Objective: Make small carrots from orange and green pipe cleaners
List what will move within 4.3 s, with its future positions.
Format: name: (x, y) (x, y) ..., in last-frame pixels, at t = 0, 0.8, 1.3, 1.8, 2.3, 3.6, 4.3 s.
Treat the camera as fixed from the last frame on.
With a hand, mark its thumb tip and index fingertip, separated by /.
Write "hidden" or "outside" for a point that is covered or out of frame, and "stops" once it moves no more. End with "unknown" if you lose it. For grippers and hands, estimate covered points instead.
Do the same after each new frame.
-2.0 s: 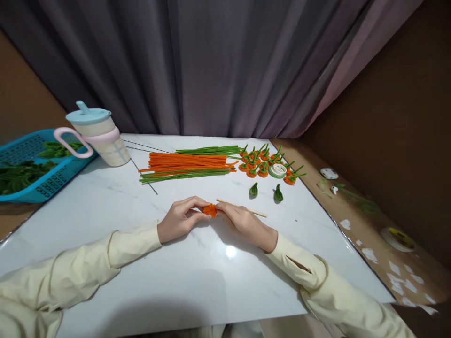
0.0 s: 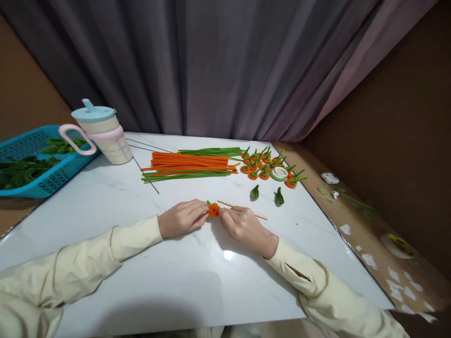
small orange and green pipe cleaner carrot: (214, 209) (208, 219) (209, 214) (208, 211) (209, 216) (210, 205) (212, 210)
left hand: (206, 215)/(212, 212) (210, 222)/(215, 219) (209, 220)/(217, 206) (209, 220)/(215, 203) (206, 220)/(217, 211) (211, 200)/(212, 202) (213, 205)/(216, 205)
right hand: (224, 215)/(221, 222) (218, 222)/(218, 230) (220, 217)/(216, 215) (224, 213)/(213, 208) (226, 214)/(215, 218) (231, 197)/(220, 208) (217, 213)/(215, 211)

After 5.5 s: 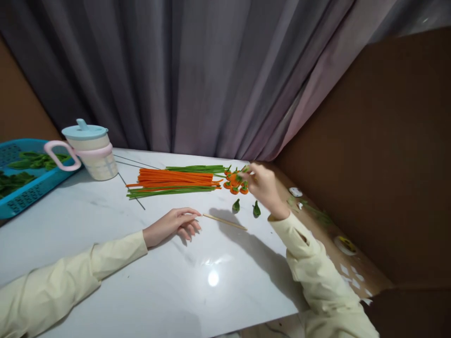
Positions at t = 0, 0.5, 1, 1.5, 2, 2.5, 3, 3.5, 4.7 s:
small orange and green pipe cleaner carrot: (237, 178) (257, 189) (252, 191) (236, 197) (228, 188) (220, 184) (224, 185) (226, 189) (213, 193)
left hand: (199, 215)/(201, 217) (202, 220)/(202, 223) (202, 223)/(201, 226) (227, 193)/(234, 183) (224, 186)/(226, 177) (215, 173)/(223, 173) (218, 193)/(228, 179) (219, 193)/(224, 180) (209, 192)/(210, 191)
right hand: (242, 174)/(244, 180) (252, 184)/(253, 184) unknown

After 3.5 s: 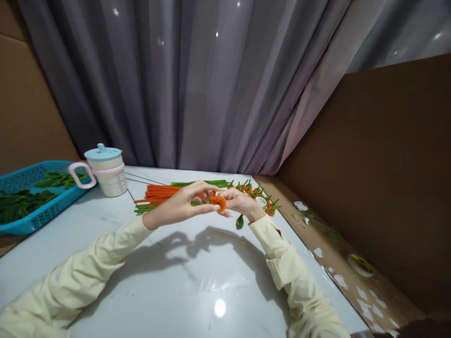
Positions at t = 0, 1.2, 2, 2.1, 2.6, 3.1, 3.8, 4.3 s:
small orange and green pipe cleaner carrot: (218, 204) (210, 206) (210, 195) (210, 195) (210, 196) (210, 194) (259, 204) (254, 207)
left hand: (217, 208)/(223, 196) (209, 207)/(210, 206) (211, 200)/(210, 193) (210, 200)/(211, 195) (210, 199)/(212, 195) (206, 193)/(207, 190) (193, 188)/(196, 180) (179, 177)/(183, 167)
right hand: (222, 205)/(219, 209) (214, 207)/(218, 212) (215, 196)/(209, 195) (215, 197)/(210, 197) (215, 197)/(210, 199) (219, 198)/(221, 204) (258, 197)/(262, 199) unknown

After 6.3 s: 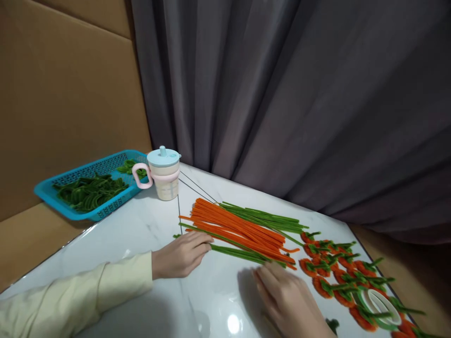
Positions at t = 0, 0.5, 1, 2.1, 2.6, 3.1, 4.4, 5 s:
small bunch of orange pipe cleaners: hidden hidden hidden (235, 213) (231, 197) hidden (239, 248) outside
single orange pipe cleaner: hidden hidden hidden hidden hidden hidden (200, 269) (205, 328)
left hand: (202, 255)/(211, 255) (200, 254)/(210, 249) (199, 253)/(209, 251) (200, 278)/(198, 290) (209, 279)/(219, 249) (207, 276)/(216, 251) (207, 269)/(218, 245) outside
right hand: (257, 277)/(257, 287) (230, 231)/(230, 237) unknown

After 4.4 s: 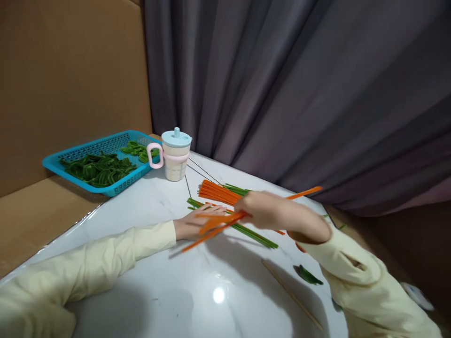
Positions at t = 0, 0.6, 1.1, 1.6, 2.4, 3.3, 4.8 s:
small bunch of orange pipe cleaners: (254, 210) (320, 293) (274, 304) outside (274, 319) (264, 306) outside
single orange pipe cleaner: (218, 230) (225, 269) (220, 237) stops
left hand: (222, 231)/(229, 214) (227, 304)/(251, 285) (241, 331)/(254, 311) outside/(318, 332) (280, 323)/(252, 317) (267, 307)/(252, 323) (264, 304)/(252, 324)
right hand: (246, 217)/(245, 219) (293, 288)/(288, 281) (265, 299)/(256, 288) outside/(323, 306) (282, 333)/(271, 329) (270, 315)/(249, 322) (265, 326)/(260, 294)

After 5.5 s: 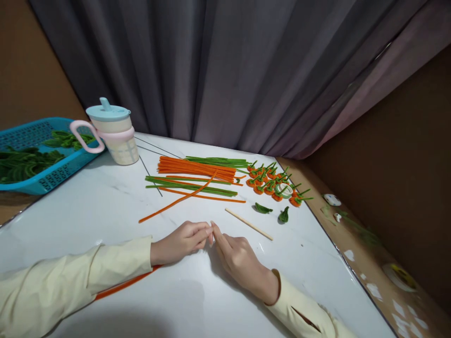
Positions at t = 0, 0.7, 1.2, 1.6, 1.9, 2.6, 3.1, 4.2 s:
left hand: (215, 226)/(209, 245) (214, 226)/(207, 242) (216, 228)/(208, 243) (215, 230)/(212, 243) (215, 227)/(206, 242) (215, 231)/(207, 243) (207, 234)/(214, 234) (205, 238)/(214, 234)
right hand: (222, 243)/(210, 221) (222, 242)/(212, 220) (224, 242)/(214, 222) (223, 241)/(212, 225) (220, 238)/(210, 228) (221, 240)/(211, 227) (218, 237)/(213, 241) (214, 239)/(214, 238)

